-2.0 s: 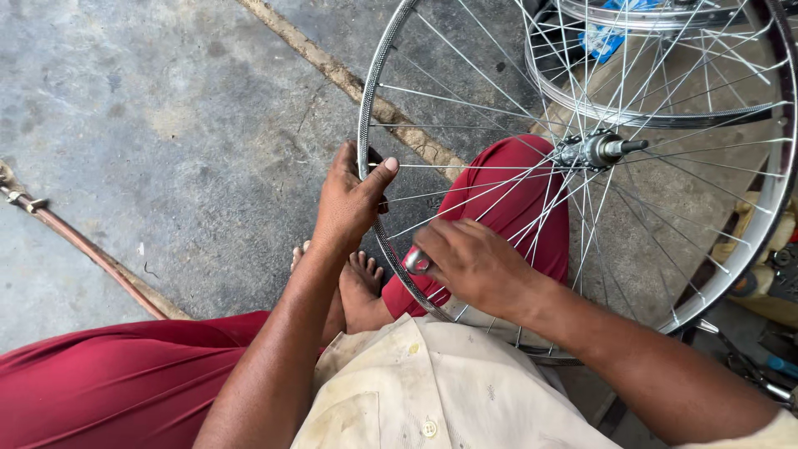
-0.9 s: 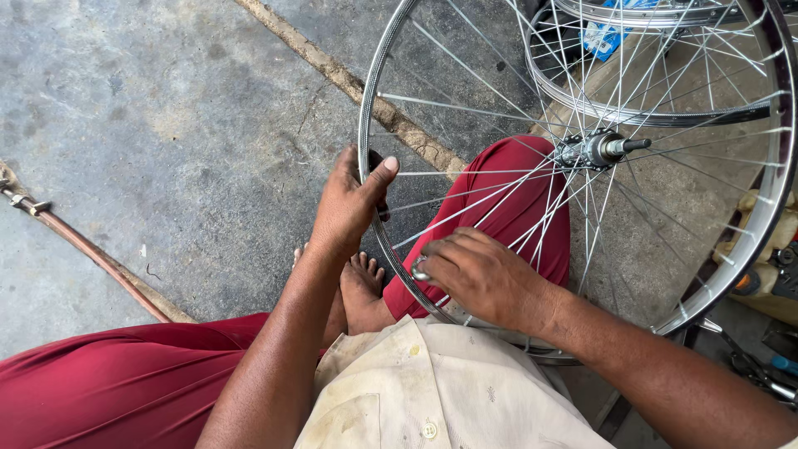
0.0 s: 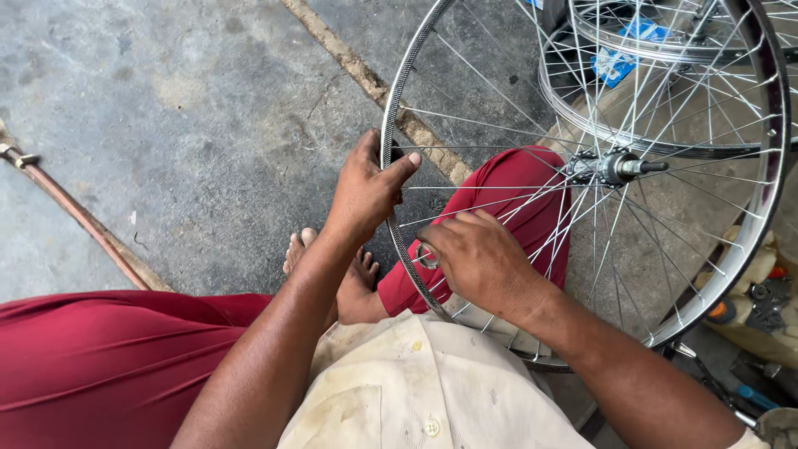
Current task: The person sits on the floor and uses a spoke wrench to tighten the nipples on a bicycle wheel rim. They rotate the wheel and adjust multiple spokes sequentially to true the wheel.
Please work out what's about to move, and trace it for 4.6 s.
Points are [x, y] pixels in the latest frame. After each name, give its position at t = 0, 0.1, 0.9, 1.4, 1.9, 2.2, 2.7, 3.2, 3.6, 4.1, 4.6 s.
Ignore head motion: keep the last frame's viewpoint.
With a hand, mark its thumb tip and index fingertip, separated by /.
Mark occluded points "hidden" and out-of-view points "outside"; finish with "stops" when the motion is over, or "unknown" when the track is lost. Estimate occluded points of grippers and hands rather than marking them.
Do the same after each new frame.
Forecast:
round metal spoke wrench: [426, 254] [427, 255] [429, 255] [426, 254] [428, 257] [428, 255] [425, 255] [428, 260] [426, 256] [460, 260] [421, 258]
right hand: [431, 253]/[424, 236] [428, 253]/[425, 236] [435, 276]/[424, 234] [426, 271]/[426, 240] [435, 279]/[420, 237] [430, 271]/[420, 239] [427, 260]/[420, 238] [437, 254]/[430, 235] [436, 278]/[429, 249] [470, 276]/[466, 265] [433, 256]/[426, 244]

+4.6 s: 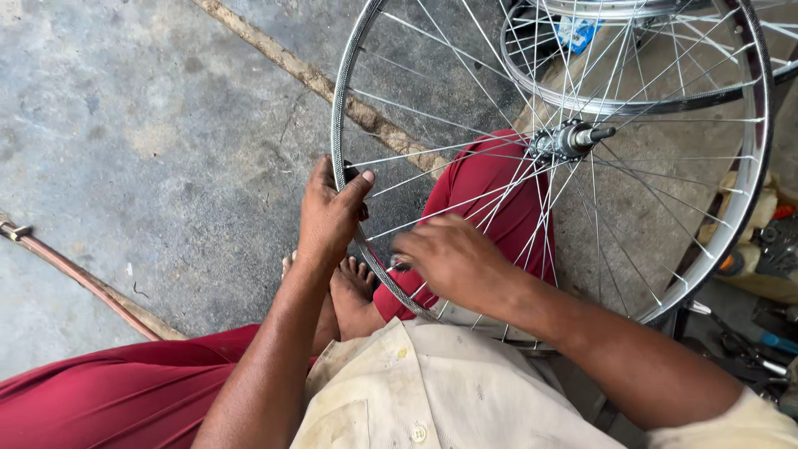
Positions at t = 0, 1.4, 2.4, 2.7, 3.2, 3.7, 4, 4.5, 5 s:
round metal spoke wrench: [400, 262] [400, 264] [400, 265] [408, 270] [427, 291] [427, 255] [409, 268] stops
left hand: [370, 174]/[354, 172] [372, 178]/[355, 174] [373, 179]/[356, 172] [376, 180]/[359, 187] [376, 172]/[359, 173] [381, 168]/[361, 167] stops
right hand: [412, 258]/[404, 247] [409, 285]/[405, 263] [408, 286]/[398, 250] [406, 281]/[405, 257] [438, 301]/[430, 277] [444, 258]/[433, 236] [406, 260]/[410, 254] [413, 273]/[409, 256] [423, 289]/[416, 268]

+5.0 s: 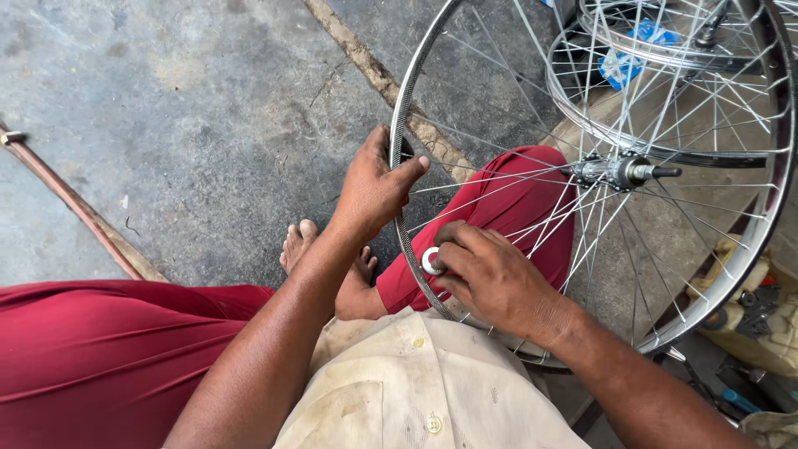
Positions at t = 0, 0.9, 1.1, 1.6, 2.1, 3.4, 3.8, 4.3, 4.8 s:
round metal spoke wrench: [433, 261] [433, 262] [434, 262] [434, 262] [436, 259] [455, 239] [423, 248] [414, 260] [412, 261]
right hand: [442, 286]/[440, 264] [443, 261]/[439, 243] [440, 290]/[437, 253] [439, 270]/[435, 242] [443, 256]/[440, 238] [456, 262]/[458, 250] [426, 250]/[419, 236] [422, 252]/[415, 239] [422, 258]/[410, 237]

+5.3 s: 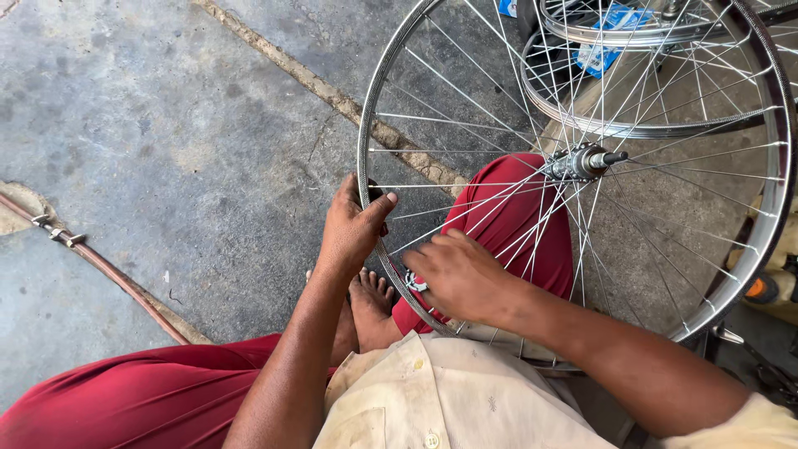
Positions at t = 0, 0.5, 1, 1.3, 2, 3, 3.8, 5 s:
round metal spoke wrench: [416, 279] [416, 276] [418, 277] [416, 278] [424, 287] [421, 264] [425, 265] [430, 266]
left hand: [394, 196]/[377, 194] [393, 195]/[376, 196] [394, 195]/[377, 193] [395, 196]/[379, 189] [394, 183]/[381, 186] [405, 185]/[391, 181] stops
right hand: [423, 289]/[411, 262] [427, 292]/[417, 266] [432, 299]/[416, 265] [423, 292]/[415, 269] [431, 291]/[428, 275] [430, 273]/[427, 247] [437, 289]/[428, 256] [438, 277]/[426, 244]

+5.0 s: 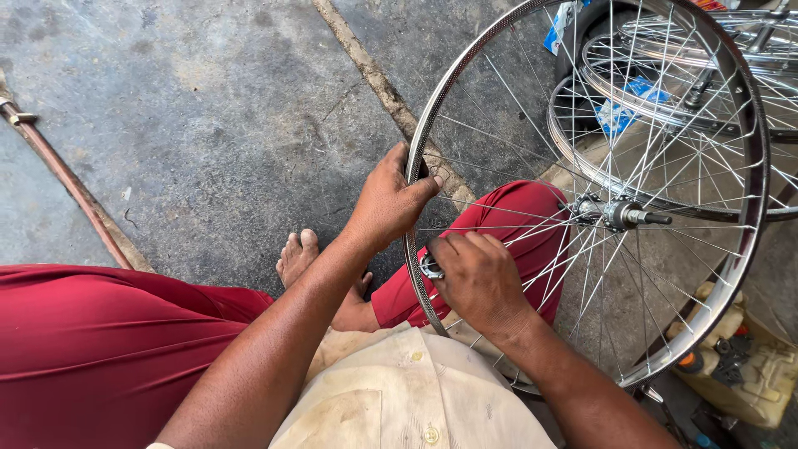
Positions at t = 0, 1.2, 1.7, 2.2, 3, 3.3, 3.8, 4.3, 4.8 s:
chrome spoked bicycle wheel: [598, 212] [600, 213] [597, 209] [586, 211] [590, 214] [591, 215] [584, 214] [578, 207] [583, 204]
round metal spoke wrench: [431, 266] [429, 264] [446, 260] [415, 279] [411, 285] [423, 280] [415, 280] hidden hidden
left hand: [437, 180]/[419, 168] [436, 182]/[418, 165] [430, 183]/[410, 181] [412, 201]/[395, 195] [417, 202]/[400, 196] [416, 203]/[399, 197] [410, 203]/[396, 196] [416, 194]/[401, 186] [419, 191]/[407, 182]
right hand: [436, 278]/[435, 243] [433, 269]/[434, 247] [450, 269]/[448, 251] [422, 280]/[418, 268] [425, 285]/[421, 270] [428, 305]/[428, 276] [423, 299]/[419, 271] [409, 257]/[414, 243] [408, 234]/[415, 216]

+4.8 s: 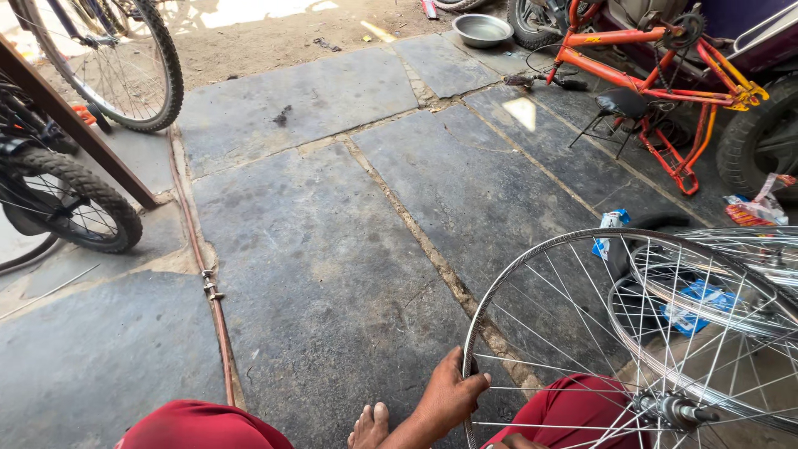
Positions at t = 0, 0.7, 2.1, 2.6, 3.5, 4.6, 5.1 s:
left hand: [487, 377]/[476, 367] [484, 382]/[469, 375] [480, 371]/[466, 363] [478, 373]/[465, 366] [486, 368]/[471, 361] [494, 356]/[479, 346] [483, 359]/[468, 352]
right hand: [478, 421]/[485, 403] outside outside/[483, 438] outside/[480, 432] outside outside outside

